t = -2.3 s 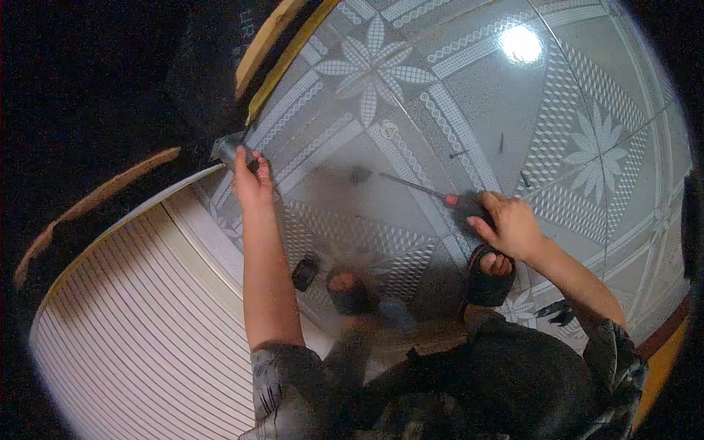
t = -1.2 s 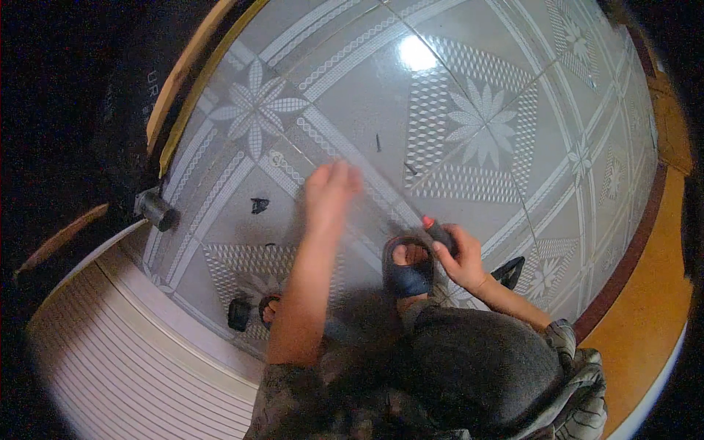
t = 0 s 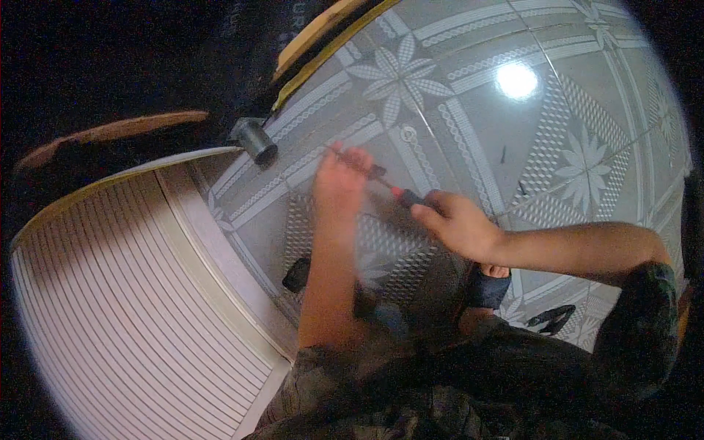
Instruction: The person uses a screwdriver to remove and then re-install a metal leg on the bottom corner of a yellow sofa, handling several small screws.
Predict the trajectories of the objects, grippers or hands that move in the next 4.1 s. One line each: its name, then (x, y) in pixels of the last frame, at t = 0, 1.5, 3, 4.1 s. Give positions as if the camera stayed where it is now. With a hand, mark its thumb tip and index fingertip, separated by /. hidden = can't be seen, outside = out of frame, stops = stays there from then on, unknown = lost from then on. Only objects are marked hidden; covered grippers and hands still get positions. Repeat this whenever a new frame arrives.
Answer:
red and black screwdriver: (398, 194) (322, 174) (325, 172) (325, 178)
small black screw: (329, 146) (284, 126) hidden hidden
left hand: (343, 146)/(354, 141) (281, 131)/(282, 122) (289, 138)/(292, 128) (299, 144)/(294, 135)
right hand: (428, 209)/(437, 212) (331, 184)/(338, 197) (337, 195)/(339, 197) (334, 205)/(339, 203)

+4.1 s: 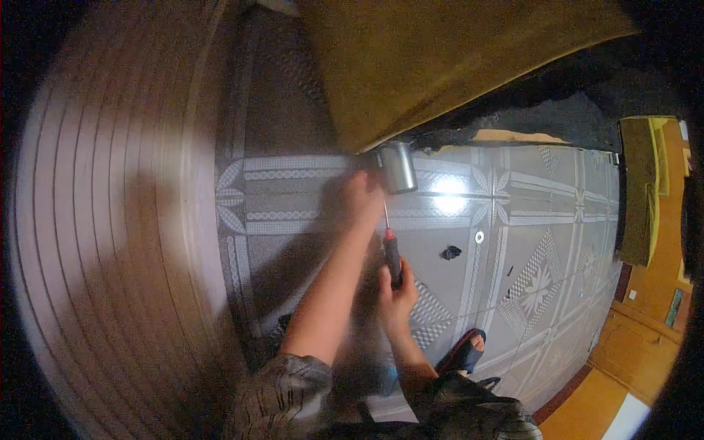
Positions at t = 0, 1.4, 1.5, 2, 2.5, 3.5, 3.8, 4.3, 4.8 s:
red and black screwdriver: (389, 235) (385, 236) (383, 236) (383, 237) (385, 235) (383, 235) (380, 235) (380, 231) (355, 225)
left hand: (374, 187)/(366, 172) (372, 191)/(374, 185) (373, 192)/(376, 186) (375, 189)/(376, 187) (376, 196)/(380, 188) (378, 195)/(383, 193) (381, 194)/(387, 191) (373, 192)/(378, 188) (359, 186)/(360, 172)
right hand: (395, 268)/(387, 264) (383, 268)/(396, 258) (381, 267)/(390, 259) (383, 261)/(387, 262) (382, 266)/(394, 263) (384, 263)/(378, 263) (392, 258)/(375, 269) (395, 256)/(382, 261) (361, 250)/(362, 252)

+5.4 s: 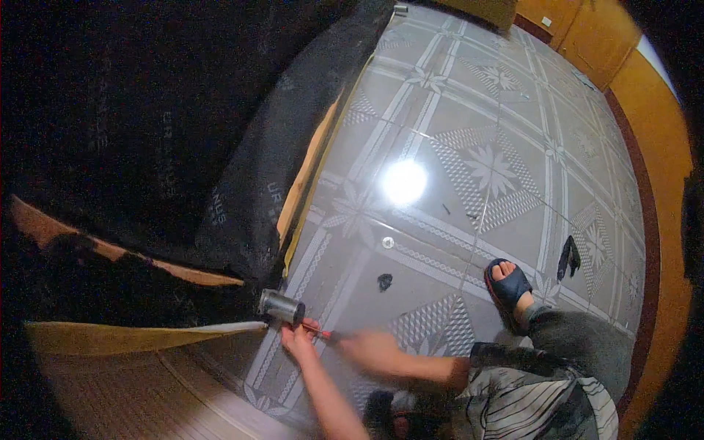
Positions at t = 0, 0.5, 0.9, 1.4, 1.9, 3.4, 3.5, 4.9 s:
red and black screwdriver: (327, 334) (330, 331) (325, 342) (334, 328) (340, 328) (340, 323) (342, 322) (336, 325)
left hand: (300, 323)/(293, 317) (300, 320)/(303, 318) (298, 320)/(307, 319) (306, 312)/(304, 307) (306, 311)/(301, 305) (318, 313)/(330, 315) (318, 313)/(330, 315) (312, 313)/(321, 307)
right hand: (342, 345)/(359, 345) (348, 348)/(352, 345) (349, 347)/(345, 367) (349, 344)/(358, 333) (358, 338)/(355, 344) (356, 330)/(365, 330) (355, 332)/(367, 325) (354, 321)/(352, 342)

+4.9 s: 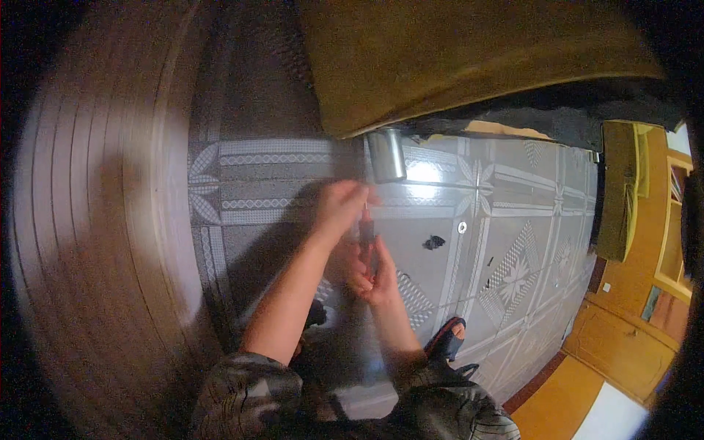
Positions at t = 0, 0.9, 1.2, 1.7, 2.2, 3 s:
right hand: (382, 238)/(357, 250) (382, 240)/(357, 256) (363, 241)/(363, 243) (374, 241)/(352, 251) stops

